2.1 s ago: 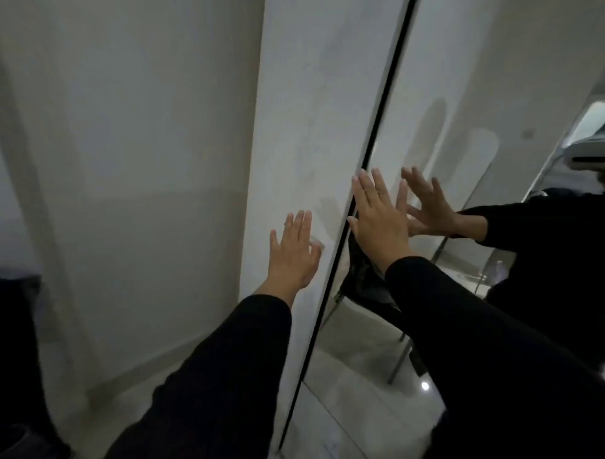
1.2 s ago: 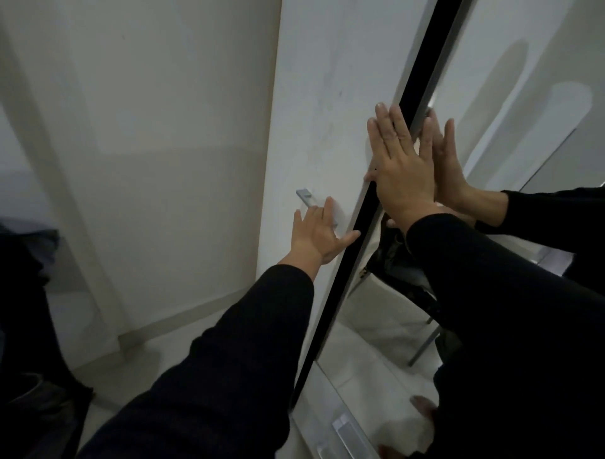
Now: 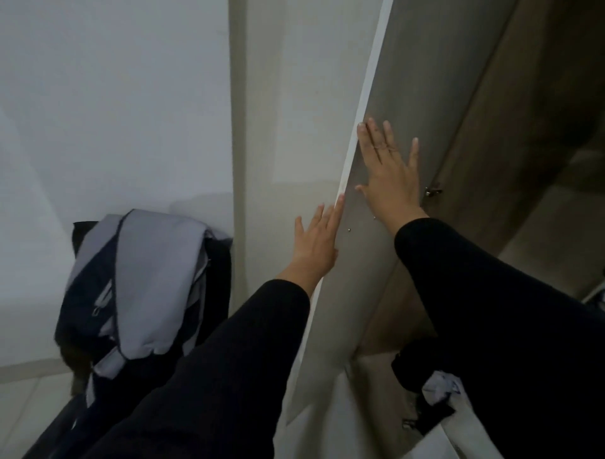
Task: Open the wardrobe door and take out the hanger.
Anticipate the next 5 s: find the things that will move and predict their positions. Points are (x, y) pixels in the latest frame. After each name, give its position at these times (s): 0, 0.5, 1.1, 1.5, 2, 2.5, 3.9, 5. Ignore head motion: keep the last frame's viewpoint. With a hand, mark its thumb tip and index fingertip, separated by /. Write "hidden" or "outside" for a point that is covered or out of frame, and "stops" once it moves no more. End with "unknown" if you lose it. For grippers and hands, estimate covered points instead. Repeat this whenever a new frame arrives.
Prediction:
white wardrobe door: (388, 185) (369, 156) (364, 140) (368, 143) (321, 171) stops
left hand: (337, 245)/(338, 193) (304, 205)/(293, 158) (300, 188)/(287, 147) (298, 191)/(289, 151) (359, 140)/(357, 97) (509, 90)/(518, 32) outside outside
right hand: (357, 179)/(367, 121) (320, 148)/(321, 104) (316, 134)/(311, 102) (318, 134)/(312, 106) (404, 111)/(421, 69) (573, 64)/outside outside outside

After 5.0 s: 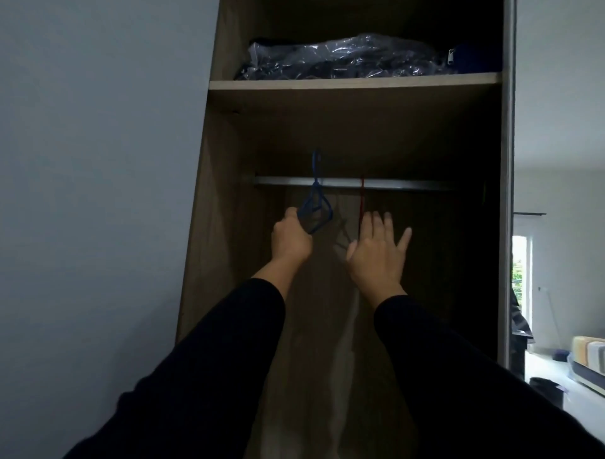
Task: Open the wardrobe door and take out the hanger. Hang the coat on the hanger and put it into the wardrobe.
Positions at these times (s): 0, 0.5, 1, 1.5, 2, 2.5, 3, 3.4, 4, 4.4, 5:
blue plastic hanger: (316, 206) (277, 213) (196, 276) hidden hidden hidden hidden hidden hidden hidden hidden
left hand: (298, 230)/(297, 210) (225, 218)/(235, 207) outside/(56, 299) unknown
right hand: (355, 238)/(371, 208) (308, 228)/(324, 192) (240, 281)/(260, 232) unknown

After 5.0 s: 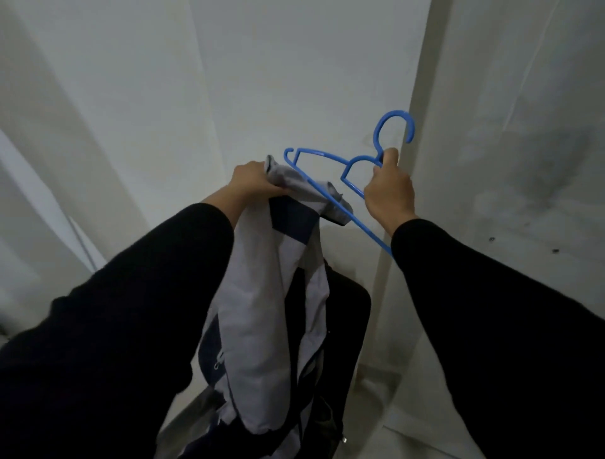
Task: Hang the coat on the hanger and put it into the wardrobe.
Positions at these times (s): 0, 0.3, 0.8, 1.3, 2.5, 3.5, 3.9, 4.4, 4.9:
blue plastic hanger: (359, 187) (333, 193) (360, 260) (357, 305) (284, 251) (263, 264) (236, 241) (178, 314) (139, 327)
grey and navy jacket: (269, 317) (241, 329) (191, 346) (181, 354) (156, 380) (173, 400) (161, 386) (182, 380) (170, 386)
left hand: (290, 187)/(268, 178) (219, 181)/(214, 175) (125, 141)/(119, 124) (102, 144)/(100, 118) (161, 121)/(166, 106) (221, 186)/(229, 175) (173, 171)/(190, 163) (137, 217)/(137, 228) (92, 229)/(101, 234)
right hand: (378, 167)/(379, 159) (356, 170)/(360, 160) (402, 241)/(407, 219) (406, 270)/(395, 272) (332, 208)/(321, 218) (288, 203)/(277, 222) (262, 255)/(247, 271) (222, 292)/(255, 263) (238, 304)/(241, 295)

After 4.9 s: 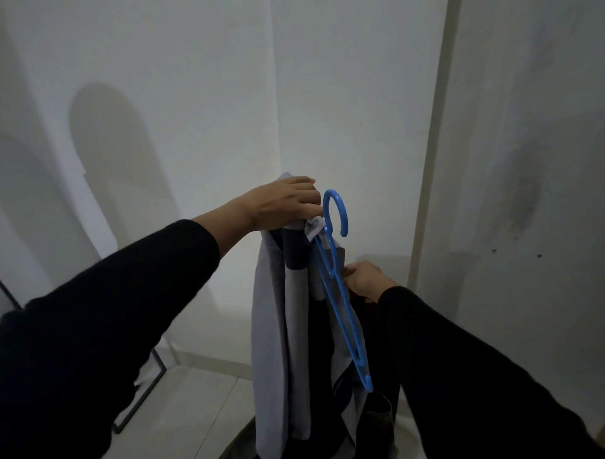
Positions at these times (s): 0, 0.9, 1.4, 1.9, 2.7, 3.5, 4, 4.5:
blue plastic hanger: (328, 265) (323, 238) (318, 213) (312, 177) (354, 195) (346, 194) (339, 184) (338, 186)
grey and navy jacket: (302, 336) (300, 333) (290, 327) (329, 313) (346, 317) (343, 312) (341, 299) (330, 293)
left hand: (310, 215)/(313, 218) (289, 200)/(295, 203) (287, 187)/(289, 179) (272, 177)/(271, 172) (290, 179)/(296, 187) (335, 190)/(317, 187) (328, 160)/(321, 173) (316, 173)/(314, 174)
right hand: (343, 280)/(339, 278) (379, 255)/(381, 249) (349, 225)/(351, 226) (364, 190)/(362, 172) (404, 183)/(406, 188) (400, 194)/(398, 194) (368, 202)/(401, 185) (400, 154)/(396, 156)

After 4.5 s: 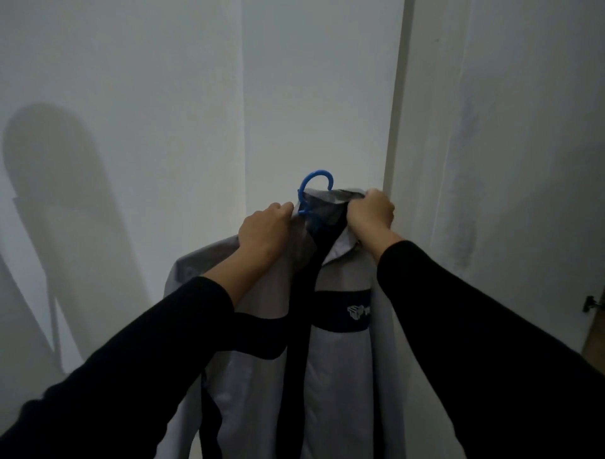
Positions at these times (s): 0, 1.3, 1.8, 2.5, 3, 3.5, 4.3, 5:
blue plastic hanger: (306, 227) (281, 208) (278, 198) (373, 201) (565, 204) outside outside outside
grey and navy jacket: (298, 336) (284, 330) (283, 327) (359, 328) (493, 327) (601, 318) (604, 246) outside
left hand: (286, 214)/(283, 215) (250, 202)/(243, 205) (239, 189)/(238, 194) (321, 194)/(315, 205) (468, 200)/(450, 210) (577, 194)/(542, 208) outside/(582, 168) outside
right hand: (363, 201)/(360, 202) (313, 215)/(326, 207) (344, 225)/(353, 215) (433, 200)/(435, 204) (604, 217)/(599, 222) outside outside outside

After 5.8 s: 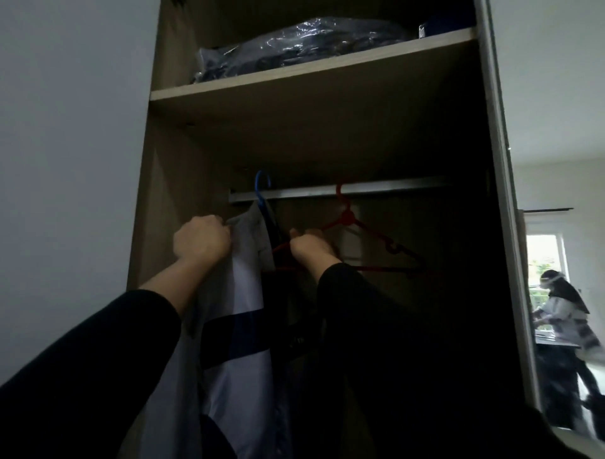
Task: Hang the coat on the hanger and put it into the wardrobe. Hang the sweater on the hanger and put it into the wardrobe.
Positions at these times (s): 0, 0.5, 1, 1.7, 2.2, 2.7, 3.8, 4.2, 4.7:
blue plastic hanger: (267, 218) (262, 224) (265, 233) (291, 218) (291, 218) (291, 218) hidden hidden hidden
grey and navy jacket: (255, 336) (258, 334) (263, 339) (268, 348) (268, 348) (268, 348) hidden hidden hidden
red plastic hanger: (348, 241) (348, 241) (362, 239) (359, 218) (334, 249) (203, 241) hidden hidden hidden
left hand: (226, 221)/(219, 232) (236, 224)/(228, 235) (228, 228)/(223, 236) (243, 240)/(235, 227) (241, 245)/(241, 259) outside unknown
right hand: (294, 230)/(304, 239) (290, 230)/(298, 235) (305, 242)/(312, 242) (315, 240)/(317, 237) (267, 228)/(267, 225) (242, 261)/(280, 241) unknown

